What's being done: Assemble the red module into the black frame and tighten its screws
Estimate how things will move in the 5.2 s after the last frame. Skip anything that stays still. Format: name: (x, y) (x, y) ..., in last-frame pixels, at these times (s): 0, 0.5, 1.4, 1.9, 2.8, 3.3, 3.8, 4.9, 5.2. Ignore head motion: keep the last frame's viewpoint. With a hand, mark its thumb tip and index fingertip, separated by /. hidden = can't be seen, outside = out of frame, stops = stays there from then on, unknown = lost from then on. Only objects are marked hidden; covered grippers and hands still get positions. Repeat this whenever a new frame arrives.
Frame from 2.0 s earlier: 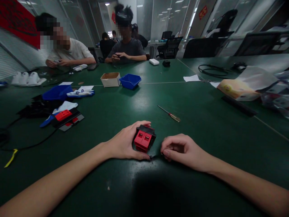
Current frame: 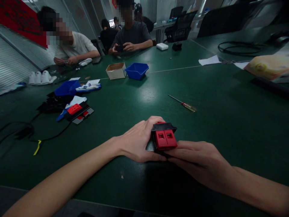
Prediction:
red module in black frame: (164, 137) (165, 136) (164, 132) (162, 125) (161, 123) (160, 123) (163, 133) (147, 119) (147, 119)
small black bracket: (164, 155) (165, 154) (168, 147) (167, 139) (167, 135) (166, 133) (165, 130) (152, 119) (152, 118)
screwdriver: (183, 104) (183, 104) (183, 104) (183, 104) (183, 104) (183, 104) (183, 104) (187, 122) (189, 131)
left hand: (162, 164)/(166, 125) (164, 164)/(166, 125) (165, 156)/(165, 120) (170, 148)/(164, 115) (170, 141)/(164, 113) (169, 139)/(163, 113) (169, 131)/(170, 123) (157, 119)/(150, 113) (156, 119)/(150, 113)
right hand: (174, 158)/(163, 158) (173, 156)/(163, 157) (172, 152)/(172, 150) (175, 142)/(171, 137) (174, 136)/(171, 135) (173, 134)/(170, 134) (168, 160)/(170, 111) unknown

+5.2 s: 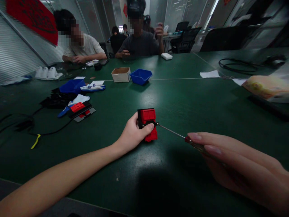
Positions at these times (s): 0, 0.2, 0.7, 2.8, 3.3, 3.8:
red module in black frame: (148, 124) (148, 124) (149, 124) (152, 125) stops
small black bracket: (152, 123) (152, 123) (153, 124) (156, 129) stops
screwdriver: (186, 139) (186, 137) (188, 141) (183, 157) (182, 157) (181, 158)
left hand: (156, 125)/(151, 118) (157, 124)/(151, 118) (157, 126)/(152, 118) (160, 131)/(154, 119) (161, 133)/(156, 119) (162, 134)/(156, 118)
right hand: (208, 160)/(204, 145) (206, 159)/(205, 145) (199, 153)/(186, 147) (189, 176)/(181, 181) unknown

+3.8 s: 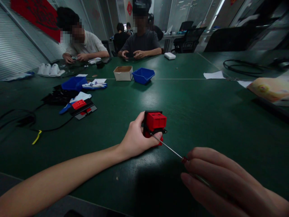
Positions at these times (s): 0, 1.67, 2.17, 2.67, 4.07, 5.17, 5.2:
red module in black frame: (155, 125) (152, 124) (152, 122) (151, 123) (152, 121) (113, 85) (113, 85)
small black bracket: (158, 130) (155, 127) (155, 123) (154, 124) (154, 123) hidden hidden
screwdriver: (184, 160) hidden hidden (164, 152) (167, 150) (175, 103) (175, 104)
left hand: (163, 135)/(158, 118) (160, 130)/(154, 116) (159, 126)/(153, 115) (160, 127)/(154, 115) (160, 125)/(153, 114) (114, 90)/(111, 79) (115, 90)/(112, 79)

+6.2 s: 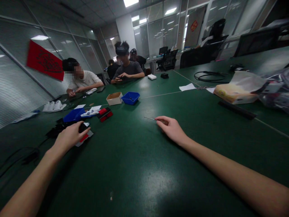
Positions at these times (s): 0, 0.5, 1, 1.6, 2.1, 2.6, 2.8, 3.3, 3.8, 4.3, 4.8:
screwdriver: (156, 119) (155, 123) (158, 127) (153, 127) stops
black rectangular frame: (84, 127) (138, 153) (154, 150) (154, 150) (154, 150) (155, 146) (153, 140) (148, 143) (149, 144) (150, 144) (151, 146)
red and white module: (84, 137) (84, 137) (85, 134) (117, 142) (140, 151) (140, 151) (140, 151) (140, 151) (140, 151) (150, 141) (150, 144)
left hand: (90, 128)/(83, 123) (141, 136)/(140, 141) (94, 128)/(87, 122) (119, 140)/(115, 134) (116, 132)/(115, 127) (110, 156)/(111, 144) (131, 167)/(129, 141) (149, 162)/(146, 134) (147, 167)/(142, 131) (147, 161)/(145, 134) (148, 155)/(143, 141)
right hand: (156, 122)/(154, 121) (156, 125)/(153, 123) (158, 128)/(155, 129) (150, 138)/(152, 136) (154, 138)/(153, 140) (155, 133)/(151, 134) (155, 127)/(151, 125) (158, 161)/(149, 155) (158, 156)/(149, 147) (153, 159)/(149, 131) (154, 164)/(149, 132)

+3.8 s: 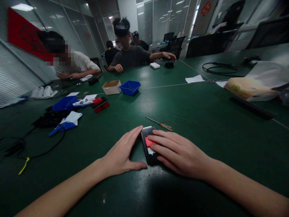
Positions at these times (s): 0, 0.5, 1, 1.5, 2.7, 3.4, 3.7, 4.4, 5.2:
black rectangular frame: (151, 145) (152, 144) (153, 146) (149, 156) (125, 130) (132, 135) stops
red and white module: (150, 142) (151, 140) (151, 142) (150, 154) (127, 131) (134, 136) stops
left hand: (145, 168)/(142, 127) (147, 162)/(145, 130) (148, 155)/(143, 138) (148, 178)/(141, 146) (133, 136)/(128, 121) (138, 151)/(134, 125) stops
right hand: (160, 158)/(151, 147) (153, 160)/(150, 128) (154, 164)/(149, 128) (161, 160)/(157, 155) (148, 144)/(145, 148) (143, 145)/(143, 144) (143, 146)/(144, 145) (143, 146)/(141, 148) (141, 144)/(142, 143)

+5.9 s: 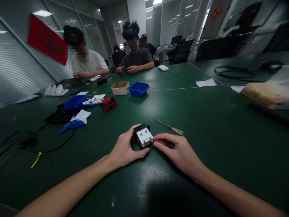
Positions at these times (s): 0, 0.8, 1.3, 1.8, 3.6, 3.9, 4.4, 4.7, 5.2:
screwdriver: (170, 127) (170, 127) (170, 127) (170, 127) hidden (154, 169) stops
black rectangular frame: (143, 135) (144, 145) (143, 145) (141, 145) (131, 133) stops
red and white module: (145, 137) (146, 147) (145, 148) (142, 145) (137, 134) stops
small black bracket: (149, 146) (146, 146) (146, 149) (141, 145) (138, 141) stops
left hand: (149, 151)/(145, 127) (152, 148)/(148, 138) (152, 150)/(147, 137) (148, 148)/(147, 137) (143, 139)/(138, 130) stops
right hand: (154, 144)/(151, 142) (155, 148)/(151, 147) (155, 151)/(150, 148) (170, 136)/(170, 123) unknown

